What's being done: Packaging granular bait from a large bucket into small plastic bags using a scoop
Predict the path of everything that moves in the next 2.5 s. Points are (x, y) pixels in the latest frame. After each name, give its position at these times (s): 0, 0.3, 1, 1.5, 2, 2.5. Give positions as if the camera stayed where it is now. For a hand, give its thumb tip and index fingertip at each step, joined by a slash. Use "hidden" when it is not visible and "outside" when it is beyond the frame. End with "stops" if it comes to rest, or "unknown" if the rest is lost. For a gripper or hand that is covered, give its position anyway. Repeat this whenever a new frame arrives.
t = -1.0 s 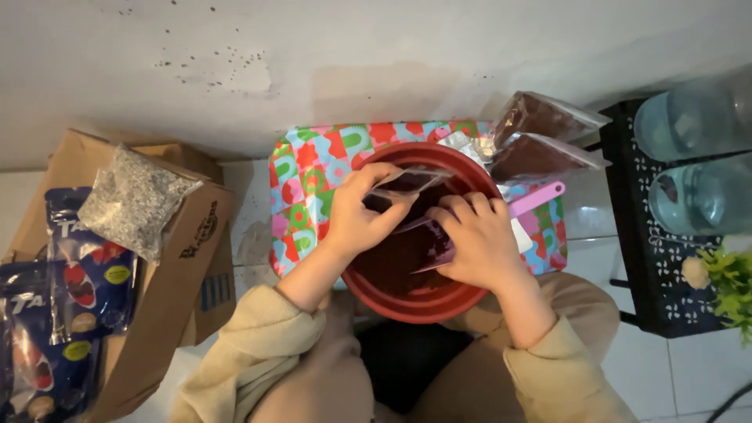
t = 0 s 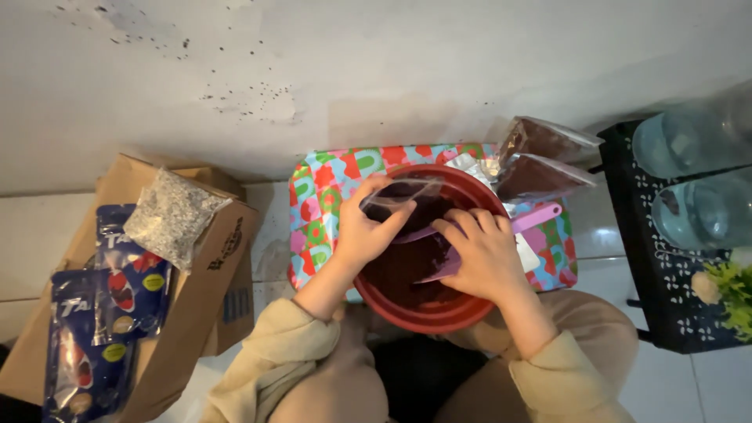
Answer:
pink-purple plastic scoop: (470, 242) (471, 243) (471, 240) (472, 241) (499, 247) (606, 198)
small clear plastic zip bag: (399, 199) (401, 201) (399, 196) (401, 198) (412, 203) (419, 206)
left hand: (411, 204)/(396, 184) (413, 205)/(397, 185) (409, 203)/(395, 181) (410, 203)/(396, 184) (415, 213)/(404, 187) (421, 218)/(408, 184)
right hand: (442, 277)/(435, 223) (440, 277)/(436, 223) (438, 275)/(434, 224) (440, 274)/(435, 224) (477, 289)/(466, 223) (552, 230)/(594, 155)

